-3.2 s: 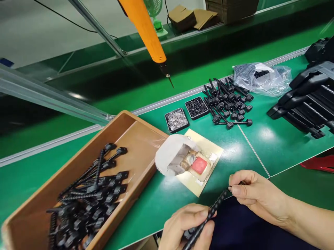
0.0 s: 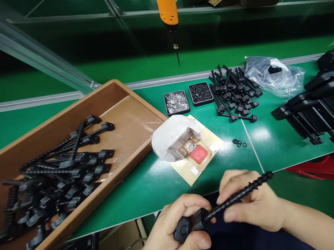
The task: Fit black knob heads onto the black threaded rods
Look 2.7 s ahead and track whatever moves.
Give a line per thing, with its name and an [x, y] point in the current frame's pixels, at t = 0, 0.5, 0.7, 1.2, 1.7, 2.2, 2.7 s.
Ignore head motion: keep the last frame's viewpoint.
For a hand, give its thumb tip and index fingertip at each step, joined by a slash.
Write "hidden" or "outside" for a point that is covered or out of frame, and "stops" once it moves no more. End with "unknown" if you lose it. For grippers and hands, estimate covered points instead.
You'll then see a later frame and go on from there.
black threaded rod with knob head: [230, 202] [227, 206] [233, 210] [228, 241] outside [222, 246] [224, 241]
black threaded rod with knob head: hidden [173, 239] [176, 239] [171, 235] [182, 245] [187, 243] [192, 233]
right hand: [226, 226]/[218, 207] [241, 225]/[234, 194] [229, 228]/[226, 212] [215, 235]/[205, 233] [215, 248]/[205, 213] [217, 229]/[211, 222] [222, 212]/[203, 214]

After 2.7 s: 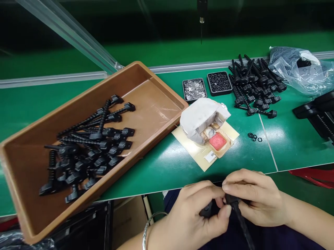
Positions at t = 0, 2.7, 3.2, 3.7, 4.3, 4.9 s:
black threaded rod with knob head: [208, 209] [221, 179] [227, 185] [243, 191] [247, 212] [246, 226]
right hand: [237, 196]/[222, 193] [254, 170]/[253, 161] [257, 189]/[262, 173] [229, 213]/[228, 197] [235, 191]/[229, 195] [236, 235]/[230, 200]

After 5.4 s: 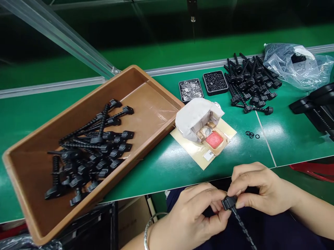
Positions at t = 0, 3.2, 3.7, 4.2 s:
black threaded rod with knob head: [240, 221] [100, 144] stops
black threaded rod with knob head: hidden [228, 202] [233, 204] [241, 209]
right hand: [234, 210]/[227, 201] [257, 191]/[264, 178] [262, 207]/[265, 180] [243, 246]/[237, 207]

